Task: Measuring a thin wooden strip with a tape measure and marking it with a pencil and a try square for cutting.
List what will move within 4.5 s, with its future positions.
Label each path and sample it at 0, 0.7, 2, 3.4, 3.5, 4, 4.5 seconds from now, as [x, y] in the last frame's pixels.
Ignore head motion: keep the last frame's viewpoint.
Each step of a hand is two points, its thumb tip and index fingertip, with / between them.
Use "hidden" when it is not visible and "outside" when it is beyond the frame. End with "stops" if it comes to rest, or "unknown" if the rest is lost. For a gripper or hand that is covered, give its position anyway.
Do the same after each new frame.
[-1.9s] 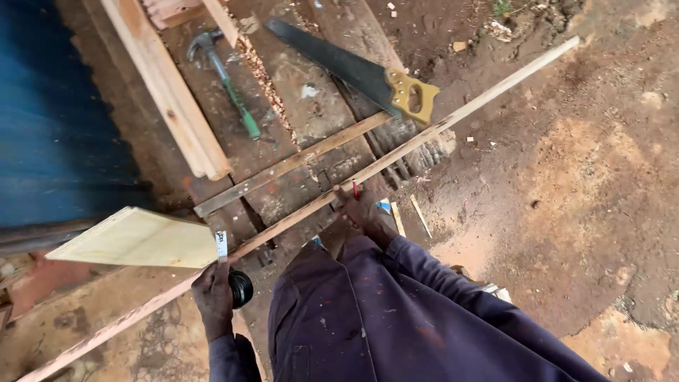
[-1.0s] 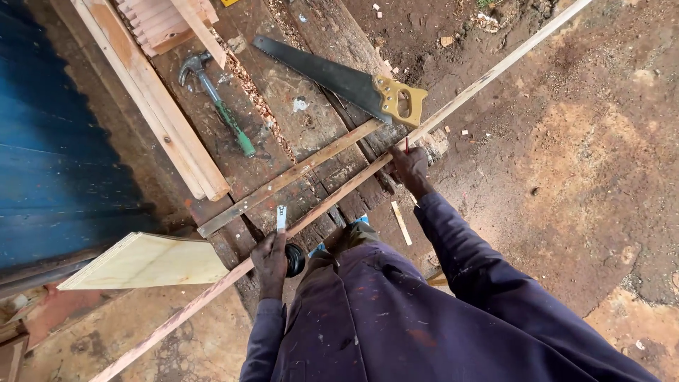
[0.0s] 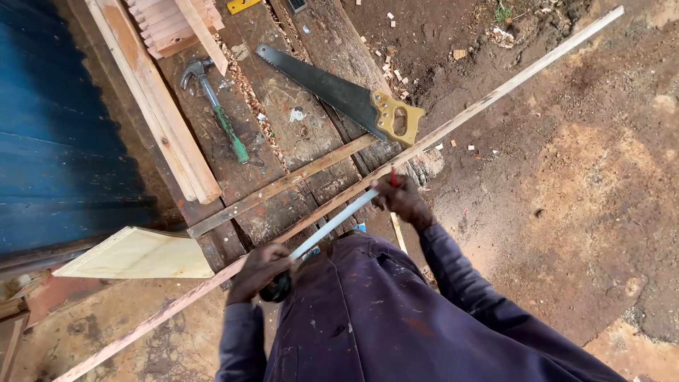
long thin wooden strip: [344, 197] [327, 205] [331, 207] [323, 211] [323, 211] [327, 209] [329, 210]
black tape measure: [275, 285] [205, 314] [209, 306] [192, 320] [192, 320] [180, 330] [183, 329]
red pencil: [394, 178] [416, 135] [420, 130] [420, 127] [421, 126] [431, 122] hidden
left hand: [294, 260]/[293, 265] [223, 288]/[220, 292] [230, 282]/[226, 284] [208, 294]/[199, 296] [205, 295]/[197, 297] [190, 301]/[184, 305] [186, 300]/[176, 309]
right hand: [372, 182]/[376, 188] [405, 147]/[407, 149] [411, 149]/[413, 149] [406, 145]/[412, 145] [407, 143]/[412, 143] [415, 138]/[420, 139] [418, 137]/[422, 138]

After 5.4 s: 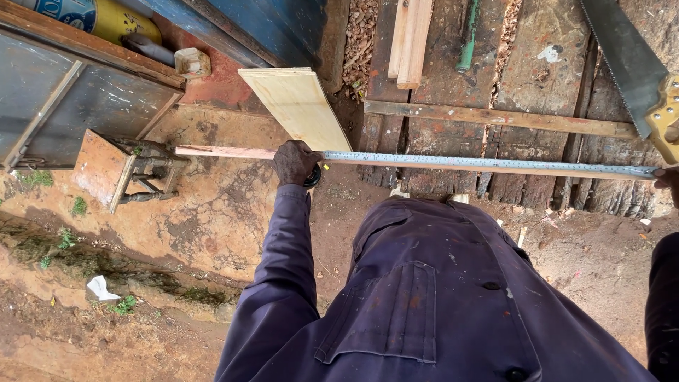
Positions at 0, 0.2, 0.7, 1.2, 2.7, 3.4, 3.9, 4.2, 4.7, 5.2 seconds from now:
red pencil: hidden hidden outside outside outside outside [606, 172] [460, 155] [437, 156] [440, 156]
right hand: [650, 162]/[654, 165] [654, 164]/[657, 171] [665, 171]/[668, 173] [676, 177]/[674, 178] [672, 173]/[670, 178] [668, 177]/[668, 182] [580, 160]/[577, 165] [451, 156]/[451, 152] [429, 160]/[429, 155] [430, 159]/[429, 155]

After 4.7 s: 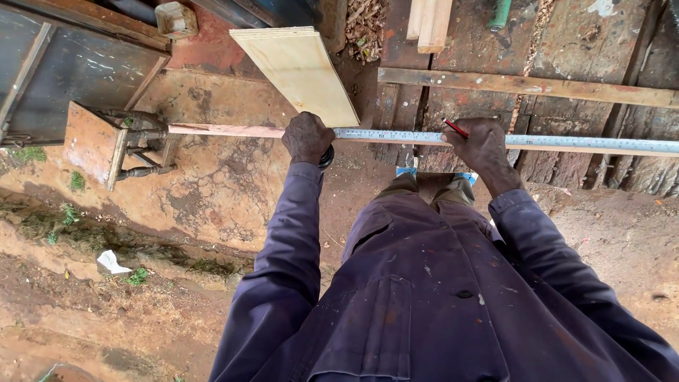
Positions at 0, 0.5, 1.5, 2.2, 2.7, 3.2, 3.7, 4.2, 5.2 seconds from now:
black tape measure: [325, 155] [321, 155] [306, 155] stops
red pencil: [456, 128] [460, 129] [458, 129] [438, 116] [348, 135] [344, 146] [339, 147] [342, 145] [362, 167]
left hand: [328, 134]/[319, 131] [328, 138]/[320, 133] [309, 132]/[302, 126] [308, 132]/[301, 135] [308, 131]/[301, 133] [310, 130]/[301, 129] [308, 131]/[301, 128] [308, 132]/[300, 128] [305, 128]/[304, 132]
right hand: [447, 134]/[447, 127] [448, 132]/[447, 128] [440, 135]/[440, 132] [423, 111]/[405, 118] [324, 130]/[327, 128] [328, 137]/[324, 130] [322, 137]/[319, 129] [323, 138]/[319, 132] [354, 157]/[346, 166]

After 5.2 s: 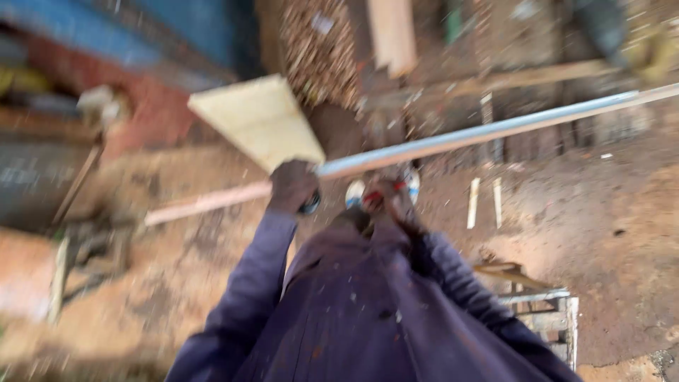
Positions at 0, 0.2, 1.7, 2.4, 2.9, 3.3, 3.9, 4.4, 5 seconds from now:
black tape measure: [309, 201] [314, 202] [512, 29] [513, 10] stops
red pencil: [382, 192] [419, 181] outside outside outside [579, 62] [413, 188] [360, 189] [324, 190]
yellow try square: hidden hidden outside outside outside [525, 13] [323, 168] [287, 168] [300, 166]
left hand: [313, 172]/[310, 177] [322, 176]/[324, 177] [552, 15]/outside [529, 12]/outside [513, 31]/[497, 8] [487, 107]/[481, 101] [295, 213]/[302, 205] [272, 202]/[258, 188] [315, 204]/[322, 178]
right hand: [372, 185]/[365, 196] [428, 157]/[402, 173] outside/[541, 12] outside unknown

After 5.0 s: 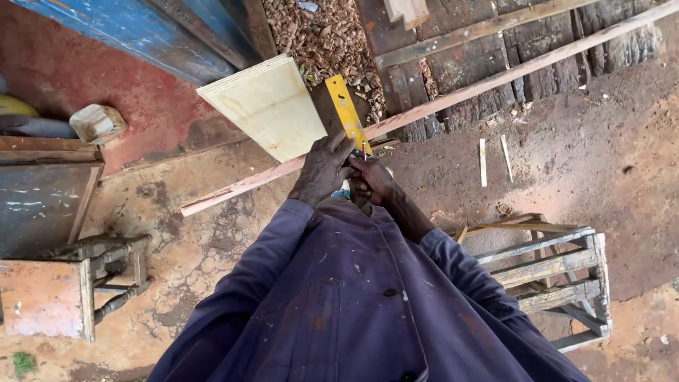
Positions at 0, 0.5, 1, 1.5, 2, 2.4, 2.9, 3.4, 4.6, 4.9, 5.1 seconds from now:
red pencil: [364, 152] [393, 159] [423, 167] [415, 152] [384, 138] [390, 141] [389, 150] [408, 135] [623, 52] [624, 46] [620, 47]
yellow try square: [350, 120] [353, 120] [355, 121] [352, 121] [348, 119] [345, 122] [346, 120] [411, 104] outside outside outside
left hand: [353, 170]/[358, 141] [353, 166]/[356, 146] [353, 168]/[355, 147] [350, 167]/[355, 146] [350, 165]/[355, 144] [348, 165]/[353, 145] [349, 162]/[352, 146] [398, 156]/[389, 127] [540, 85]/[526, 62] [597, 72]/[614, 35] [594, 70]/[609, 38]
right hand: [349, 154]/[348, 168] [409, 145]/[386, 160] [435, 147]/[405, 158] [408, 141]/[397, 145] [371, 135]/[368, 131] [377, 136]/[371, 141] [380, 151]/[377, 160] [396, 137]/[399, 149] [609, 55]/[607, 64] [608, 49]/[603, 56] [606, 49]/[601, 57]

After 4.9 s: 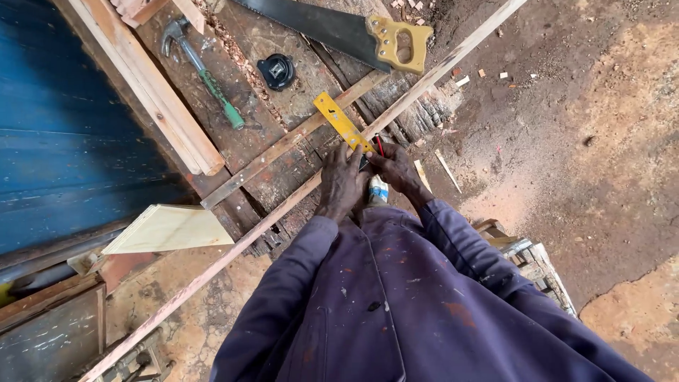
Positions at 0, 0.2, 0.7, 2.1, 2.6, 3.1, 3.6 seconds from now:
red pencil: [380, 145] [381, 144] [383, 145] [383, 134] [381, 145] [335, 140] [416, 160]
yellow try square: [346, 126] [348, 125] [349, 125] [348, 127] [343, 129] [274, 129] [217, 121]
left hand: [366, 175]/[359, 145] [364, 172]/[359, 146] [363, 171]/[360, 147] [362, 171]/[359, 148] [361, 174]/[359, 151] [307, 163]/[288, 146] [238, 156]/[229, 139]
right hand: [365, 153]/[366, 159] [368, 151]/[369, 157] [370, 151]/[371, 158] [376, 134]/[370, 135] [368, 147]/[374, 159] [328, 148]/[333, 161] [405, 166]/[405, 175]

